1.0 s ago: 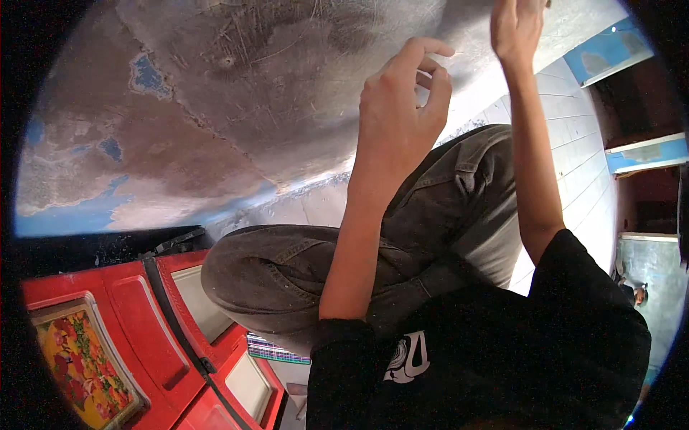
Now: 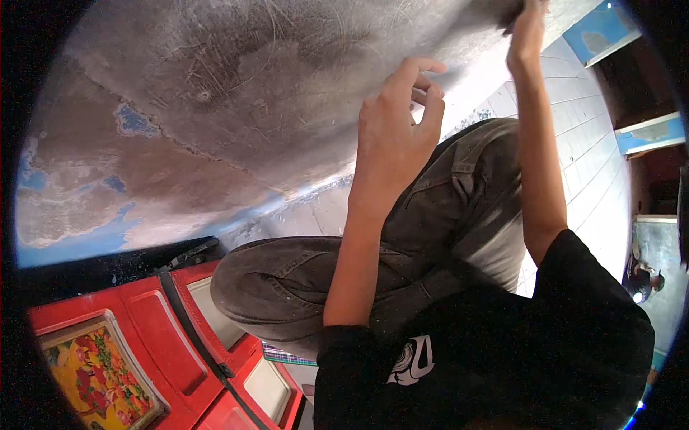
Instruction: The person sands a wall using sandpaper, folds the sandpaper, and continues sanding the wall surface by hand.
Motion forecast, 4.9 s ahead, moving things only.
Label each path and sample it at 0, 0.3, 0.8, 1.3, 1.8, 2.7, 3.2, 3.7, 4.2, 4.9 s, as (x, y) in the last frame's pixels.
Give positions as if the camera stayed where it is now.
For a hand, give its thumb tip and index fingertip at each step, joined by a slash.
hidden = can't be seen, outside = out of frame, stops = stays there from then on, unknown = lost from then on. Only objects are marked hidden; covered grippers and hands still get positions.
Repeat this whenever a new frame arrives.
folded brown sandpaper: (517, 19) (503, 11) (524, 21) (495, 9) (524, 3) (517, 18) outside (475, 56) outside (513, 10)
left hand: (434, 91)/(439, 71) (442, 91)/(448, 73) (452, 93)/(454, 74) (458, 99)/(458, 76) (450, 88)/(452, 64) (430, 80)/(433, 56) (414, 79)/(415, 57) (425, 82)/(429, 62) (422, 85)/(426, 65) (432, 89)/(435, 71)
right hand: outside outside (536, 4)/(517, 2) (530, 26)/outside outside outside outside (492, 34)/(477, 29) outside (517, 8)/outside

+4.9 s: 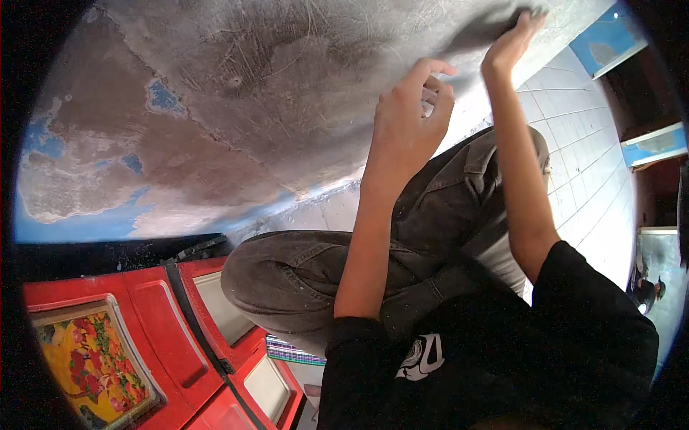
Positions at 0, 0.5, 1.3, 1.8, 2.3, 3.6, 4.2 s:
folded brown sandpaper: (523, 19) (527, 48) (529, 84) (530, 74) (556, 39) hidden (540, 38)
left hand: (447, 91)/(450, 74) (443, 88)/(443, 72) (433, 114)/(438, 104) (442, 126)/(446, 118) (452, 135)/(454, 126) (477, 113)/(467, 87) (498, 126)/(491, 102)
right hand: (527, 17)/(538, 8) outside (528, 80)/(526, 75) (522, 77)/(518, 72) (560, 30)/(550, 39) (550, 29)/(525, 20) (541, 26)/(549, 26)

